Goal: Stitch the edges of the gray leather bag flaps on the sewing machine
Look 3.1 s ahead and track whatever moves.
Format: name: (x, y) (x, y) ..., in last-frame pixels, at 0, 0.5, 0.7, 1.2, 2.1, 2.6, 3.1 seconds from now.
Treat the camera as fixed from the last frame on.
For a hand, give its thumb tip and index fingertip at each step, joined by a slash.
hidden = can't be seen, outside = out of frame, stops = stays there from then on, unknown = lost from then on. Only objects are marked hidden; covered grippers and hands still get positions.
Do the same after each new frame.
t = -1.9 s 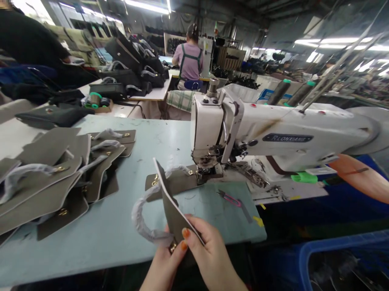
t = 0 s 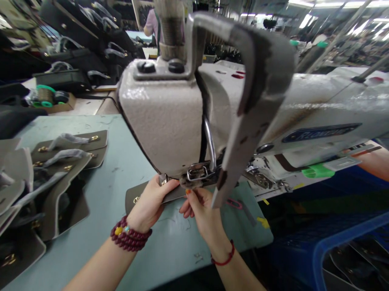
gray leather bag flap with wrapped handle: (174, 192) (169, 190) (169, 189) (168, 188) (160, 170) (149, 182) (153, 200)
left hand: (183, 178)/(183, 175) (181, 187)/(179, 192) (181, 186)/(179, 191) (183, 182)/(182, 186) (180, 183)/(176, 194) (181, 188)/(182, 196) (195, 203)/(196, 202)
right hand: (188, 187)/(184, 202) (188, 187)/(183, 205) (188, 186)/(181, 205) (185, 183)/(177, 202) (185, 197)/(176, 208) (197, 199)/(189, 207) (224, 203)/(221, 198)

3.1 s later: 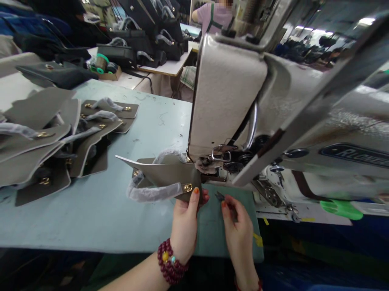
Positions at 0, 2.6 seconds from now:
left hand: (199, 191)/(199, 192) (167, 204)/(169, 179)
right hand: (224, 204)/(223, 199) (204, 194)/(197, 189)

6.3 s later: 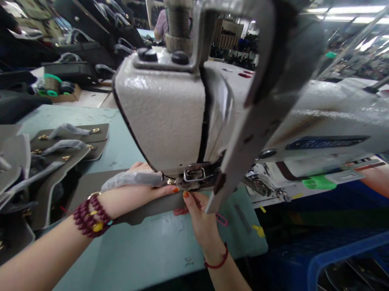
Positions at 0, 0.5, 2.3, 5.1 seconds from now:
gray leather bag flap with wrapped handle: (135, 202) (150, 193) (144, 195) (172, 247)
right hand: (185, 192)/(178, 206) (184, 183)/(181, 204) (186, 186)/(182, 202) (180, 191)/(186, 207)

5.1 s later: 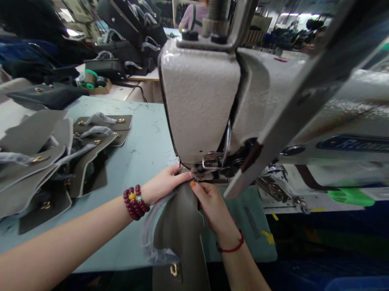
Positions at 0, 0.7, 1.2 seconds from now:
left hand: (198, 177)/(195, 175) (181, 208)/(184, 193) (193, 204)/(194, 200)
right hand: (192, 183)/(196, 199) (193, 209)/(187, 222) (196, 220)/(193, 237)

